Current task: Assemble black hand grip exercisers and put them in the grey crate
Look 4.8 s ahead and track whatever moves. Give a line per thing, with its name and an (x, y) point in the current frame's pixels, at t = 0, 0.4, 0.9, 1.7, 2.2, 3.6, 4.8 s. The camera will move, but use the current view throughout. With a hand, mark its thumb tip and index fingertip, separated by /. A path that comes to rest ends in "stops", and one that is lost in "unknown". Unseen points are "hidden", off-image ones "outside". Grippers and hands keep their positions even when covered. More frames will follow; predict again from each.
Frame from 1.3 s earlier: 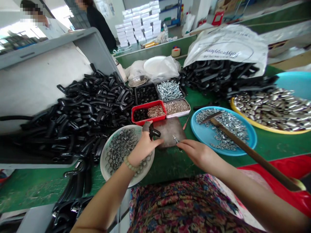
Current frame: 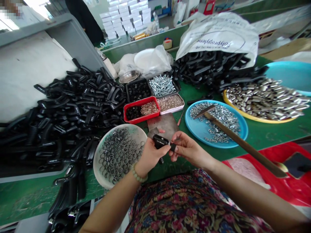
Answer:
black grip handle with slot: (159, 144) (158, 144) (158, 144) (163, 131) (164, 130) (164, 131) (161, 130)
black knob with bolt: (173, 147) (170, 146) (169, 146) (166, 136) (166, 136) (166, 136) (168, 125)
wooden-handled hammer: (239, 140) (239, 140) (239, 140) (239, 140) (239, 140) (211, 142) (232, 131)
left hand: (171, 146)/(163, 134) (168, 147)/(161, 133) (168, 149)/(161, 133) (165, 137)/(167, 130) (165, 137)/(163, 127) (165, 136)/(165, 127) (167, 128)/(158, 119)
right hand: (175, 148)/(175, 142) (172, 148)/(170, 143) (170, 147)/(168, 139) (147, 107)/(147, 107) (164, 118)/(163, 120) (188, 122)/(187, 118) (212, 109)/(213, 107)

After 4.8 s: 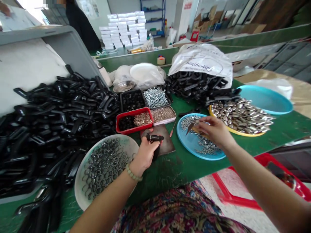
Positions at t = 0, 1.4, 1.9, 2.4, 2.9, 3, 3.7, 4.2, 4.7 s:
black grip handle with slot: (155, 142) (153, 138) (158, 142) (157, 149) (157, 164) (153, 164) (149, 157) (147, 147) (147, 147)
curved black grip handle: hidden hidden (234, 91) (247, 89) (182, 163) (182, 165) (161, 148) (146, 136) (146, 136)
black knob with bolt: (161, 138) hidden hidden hidden hidden hidden hidden (157, 150) (157, 150)
silver coil spring: hidden (159, 136) (153, 131) (150, 135) (157, 141) (156, 141) (154, 144) (159, 139) (159, 139)
left hand: (161, 141)/(152, 131) (161, 141)/(153, 125) (160, 134)/(158, 132) (157, 137)/(156, 140) (159, 145)/(158, 146) (158, 147)/(156, 149) (153, 148)/(151, 142) (143, 127)/(144, 128) (141, 117)/(142, 117)
right hand: (201, 123)/(201, 122) (167, 137)/(163, 136) (219, 96)/(218, 96) (244, 77)/(232, 84) (164, 134)/(167, 146) (161, 136)/(166, 147) (155, 125)/(152, 134) (144, 115)/(143, 115) (162, 133)/(162, 135)

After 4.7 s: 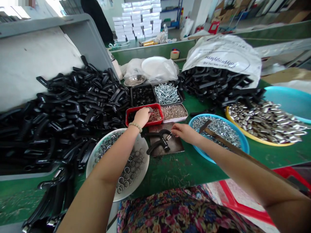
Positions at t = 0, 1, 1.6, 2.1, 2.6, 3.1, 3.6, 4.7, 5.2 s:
black grip handle with slot: (156, 144) (160, 140) (162, 140) (162, 139) (161, 139) (161, 144) (161, 144) (160, 145) (161, 146)
curved black grip handle: (155, 134) (160, 131) (160, 132) (157, 134) (171, 149) stops
black knob with bolt: (167, 149) (169, 147) (170, 146) (169, 146) (157, 136) stops
wooden-handled hammer: (233, 148) (233, 150) (229, 157) (224, 149) (237, 147) stops
left hand: (151, 113)/(151, 113) (160, 134)/(162, 132) (165, 141)/(163, 139) (161, 145)/(165, 139) (162, 140)/(160, 143) (171, 106)/(171, 109) (171, 107)/(170, 109) (161, 133)/(162, 134) (164, 139)/(162, 138)
right hand: (172, 131)/(172, 133) (194, 132)/(191, 123) (198, 135)/(195, 131) (202, 129)/(202, 128) (175, 112)/(175, 112) (176, 109)/(176, 109) (176, 109)/(174, 109) (170, 130)/(169, 131) (170, 133)/(169, 135)

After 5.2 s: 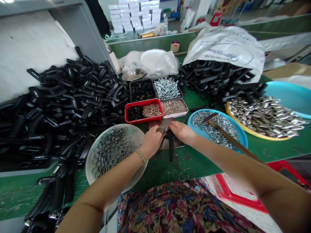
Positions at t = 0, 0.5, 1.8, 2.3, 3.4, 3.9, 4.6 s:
black grip handle with slot: (161, 142) (163, 138) (163, 139) (162, 139) (162, 141) (162, 141) (166, 136)
wooden-handled hammer: (239, 146) (239, 146) (241, 147) (195, 144) (214, 153) (214, 154) (211, 156)
left hand: (165, 134)/(162, 134) (165, 139)/(163, 140) (165, 144)/(163, 145) (165, 143)/(165, 144) (172, 105)/(171, 106) (173, 105)/(173, 105) (168, 138)/(167, 138)
right hand: (171, 129)/(169, 130) (169, 128)/(168, 129) (217, 132)/(218, 127) (183, 132)/(178, 124) (201, 134)/(198, 127) (199, 136)/(195, 129) (196, 140)/(193, 132)

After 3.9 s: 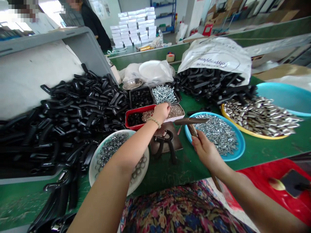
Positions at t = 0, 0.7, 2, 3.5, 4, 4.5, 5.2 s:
black grip handle with slot: (161, 144) (164, 139) (160, 145) (170, 136) (142, 142) (33, 210) (55, 191)
curved black grip handle: (172, 146) (171, 147) (171, 146) (176, 139) (152, 142) (48, 200) (68, 186)
black knob with bolt: (155, 138) (155, 138) (155, 138) hidden (138, 134) hidden hidden
wooden-handled hammer: (204, 152) (203, 154) (219, 143) stops
silver coil spring: (164, 133) (165, 133) (163, 133) hidden (151, 130) hidden hidden
left hand: (169, 109)/(169, 110) (166, 141)/(165, 141) (139, 122)/(141, 121) unknown
right hand: (193, 137)/(190, 131) (191, 141)/(188, 134) (185, 141)/(191, 140) (178, 142)/(177, 137) (170, 103)/(167, 102) unknown

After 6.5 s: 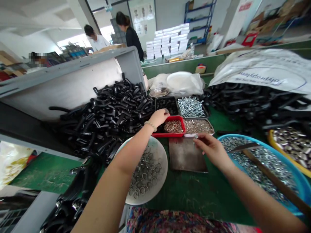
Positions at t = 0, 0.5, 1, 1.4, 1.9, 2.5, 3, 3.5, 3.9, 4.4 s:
silver bolt: (193, 137) (201, 135) (188, 150) (188, 161) (189, 173) (182, 162) (218, 170) (280, 175) (231, 172) (212, 167)
small black knob: hidden (180, 110) (183, 144) (183, 155) (185, 181) (186, 171) (224, 180) (287, 189) (238, 184) (224, 178)
left hand: (167, 117)/(167, 117) (185, 114)/(186, 112) (183, 144)/(182, 140) (191, 170)/(185, 152) (185, 184)/(186, 177) (149, 157)/(150, 157) (222, 173)/(219, 166) (261, 184)/(261, 187) (227, 168)/(224, 162) (199, 160)/(211, 165)
right hand: (194, 140)/(196, 139) (204, 140)/(206, 135) (188, 153)/(189, 150) (187, 166)/(186, 162) (191, 172)/(189, 177) (187, 173)/(184, 169) (231, 185)/(223, 174) (293, 196)/(290, 187) (245, 191)/(235, 181) (224, 178)/(218, 173)

